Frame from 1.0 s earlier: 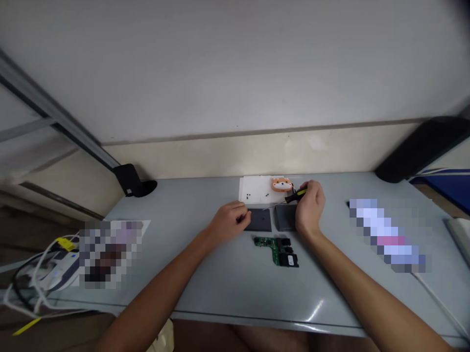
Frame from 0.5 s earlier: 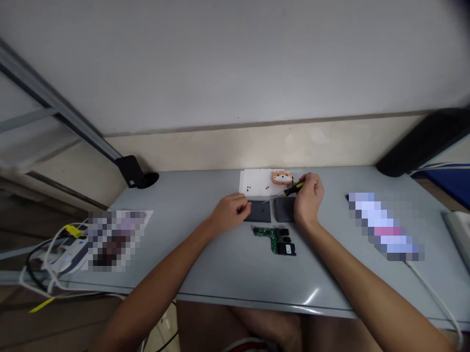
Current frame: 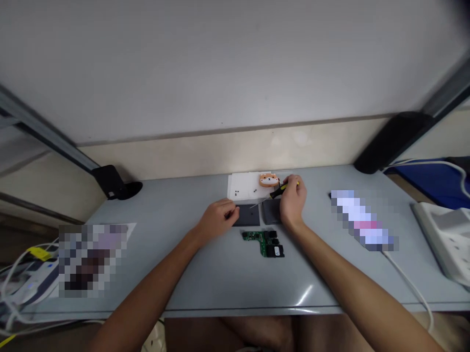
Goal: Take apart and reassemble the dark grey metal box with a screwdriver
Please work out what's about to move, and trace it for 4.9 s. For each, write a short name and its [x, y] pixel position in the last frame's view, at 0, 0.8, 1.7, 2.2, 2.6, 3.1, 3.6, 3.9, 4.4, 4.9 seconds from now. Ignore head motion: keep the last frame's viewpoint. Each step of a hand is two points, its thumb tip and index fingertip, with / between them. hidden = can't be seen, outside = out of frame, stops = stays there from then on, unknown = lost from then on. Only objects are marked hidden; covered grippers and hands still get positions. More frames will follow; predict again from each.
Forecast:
black and yellow screwdriver: [280, 191] [284, 187] [287, 186] [287, 186] [288, 186] [295, 183] [305, 226] [292, 251] [276, 220] [274, 221]
green circuit board: [267, 242] [267, 242] [267, 242] [267, 242] [267, 242] [267, 242] [267, 242] [267, 242] [257, 213] [257, 216]
left hand: [237, 208]/[226, 220] [235, 208]/[226, 220] [238, 208]/[228, 221] [237, 208]/[228, 221] [236, 208]/[227, 220] [229, 202]/[220, 213] [225, 204]/[218, 213] [226, 203]/[218, 213] [227, 202]/[220, 212] [228, 212]/[229, 215]
right hand: [293, 175]/[286, 186] [296, 176]/[290, 182] [296, 177]/[291, 181] [296, 176]/[291, 180] [297, 176]/[292, 181] [306, 173]/[300, 179] [284, 217]/[284, 218] [270, 261]/[270, 241] [260, 226]/[260, 218] [259, 227]/[258, 218]

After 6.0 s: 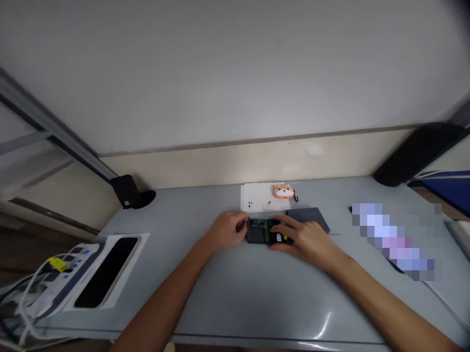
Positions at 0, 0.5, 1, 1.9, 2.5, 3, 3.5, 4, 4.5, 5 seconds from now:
black and yellow screwdriver: [288, 238] [288, 238] [287, 237] [282, 240] [290, 237] [307, 228] [318, 194] [302, 198] [303, 199] [311, 199]
left hand: [242, 226]/[244, 230] [243, 226]/[243, 231] [243, 227]/[246, 227] [265, 234]/[266, 218] [258, 244]/[270, 217] [268, 243]/[276, 222] stops
right hand: [270, 244]/[270, 232] [271, 243]/[271, 232] [271, 242]/[270, 230] [277, 235]/[265, 227] [278, 240]/[270, 226] [295, 220]/[280, 218] [321, 173]/[308, 192] [298, 186]/[292, 199] [300, 187]/[294, 198] [313, 188]/[303, 198]

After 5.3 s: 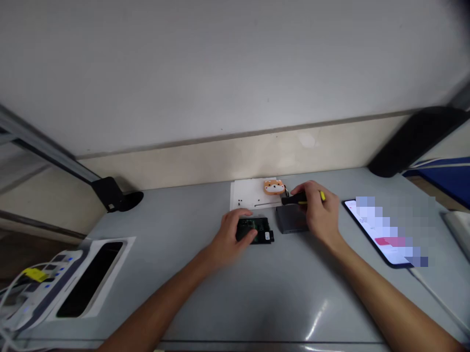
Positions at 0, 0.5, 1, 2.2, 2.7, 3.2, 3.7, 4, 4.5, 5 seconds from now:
black and yellow screwdriver: [300, 198] [291, 204] [290, 206] [289, 199] [286, 200] [284, 200] [284, 202] [282, 203] [280, 206] [284, 208]
left hand: [251, 231]/[251, 216] [245, 218]/[247, 222] [247, 220]/[251, 222] [258, 241]/[264, 220] [258, 241]/[264, 223] [258, 241]/[262, 222] [258, 241]/[262, 223] [258, 240]/[262, 231] stops
right hand: [303, 182]/[292, 196] [292, 189]/[284, 203] [289, 187]/[285, 205] [272, 197]/[281, 197] [270, 200]/[279, 201] [269, 200]/[277, 199] [267, 203]/[274, 200] [266, 205]/[273, 202] [264, 210]/[268, 204] [263, 205]/[270, 207]

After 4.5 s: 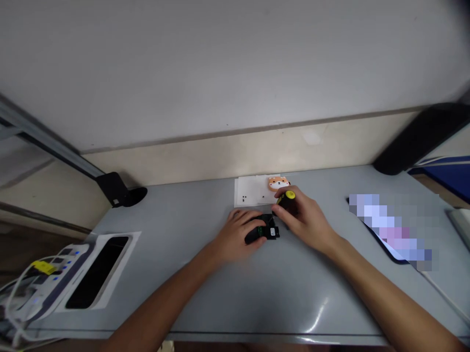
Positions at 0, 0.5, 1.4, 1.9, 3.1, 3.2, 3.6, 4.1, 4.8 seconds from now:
black and yellow screwdriver: [286, 201] [291, 203] [292, 203] [284, 204] [294, 204] [294, 202] [283, 205] [276, 199] [285, 198]
left hand: [263, 235]/[267, 227] [263, 235]/[265, 228] [243, 220]/[247, 221] [241, 221]/[246, 221] [242, 218]/[249, 219] [242, 217]/[248, 219] [265, 236]/[267, 219] [266, 236]/[269, 227] [266, 237]/[268, 228]
right hand: [271, 206]/[275, 200] [271, 201]/[277, 203] [287, 197]/[286, 201] [290, 191]/[284, 199] [289, 192]/[295, 204] [292, 189]/[290, 201] [292, 191]/[284, 198] [268, 182]/[281, 192] [283, 176]/[285, 191]

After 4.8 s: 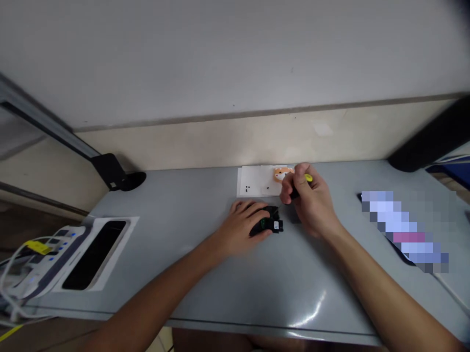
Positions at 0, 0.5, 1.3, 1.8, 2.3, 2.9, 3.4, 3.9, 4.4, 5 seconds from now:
black and yellow screwdriver: [297, 190] [289, 191] [296, 184] [294, 186] [295, 187] [294, 189] [290, 188] [307, 176] [303, 176] [298, 180]
left hand: [270, 230]/[272, 221] [270, 230]/[271, 219] [268, 230]/[270, 221] [266, 229]/[268, 221] [269, 229]/[270, 222] [267, 229]/[271, 221] [267, 230]/[272, 220] [272, 228]/[275, 220] [255, 207]/[264, 209] [252, 202]/[253, 202]
right hand: [298, 164]/[296, 182] [290, 172]/[295, 185] [306, 157]/[287, 165] [307, 160]/[291, 182] [312, 162]/[295, 182] [298, 168]/[298, 188] [292, 172]/[291, 179] [313, 155]/[309, 171] [306, 161]/[303, 171] [302, 160]/[298, 173]

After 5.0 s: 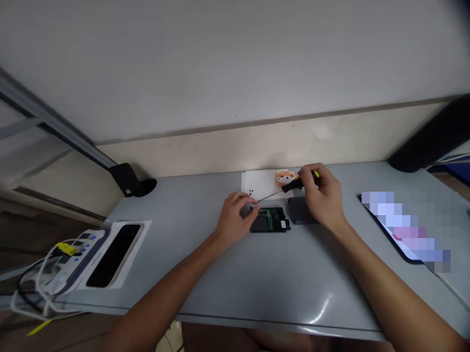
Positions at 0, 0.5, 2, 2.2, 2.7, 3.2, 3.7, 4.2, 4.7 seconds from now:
black and yellow screwdriver: [297, 184] [294, 186] [280, 183] [278, 184] [276, 185] [264, 189] [265, 187] [261, 190] [266, 187]
right hand: [300, 165]/[297, 177] [297, 167]/[295, 180] [282, 179]/[284, 171] [279, 182]/[281, 173] [277, 183]/[280, 174] [264, 191]/[262, 181] [247, 184]/[253, 187] [263, 178]/[258, 182] [271, 169]/[258, 176]

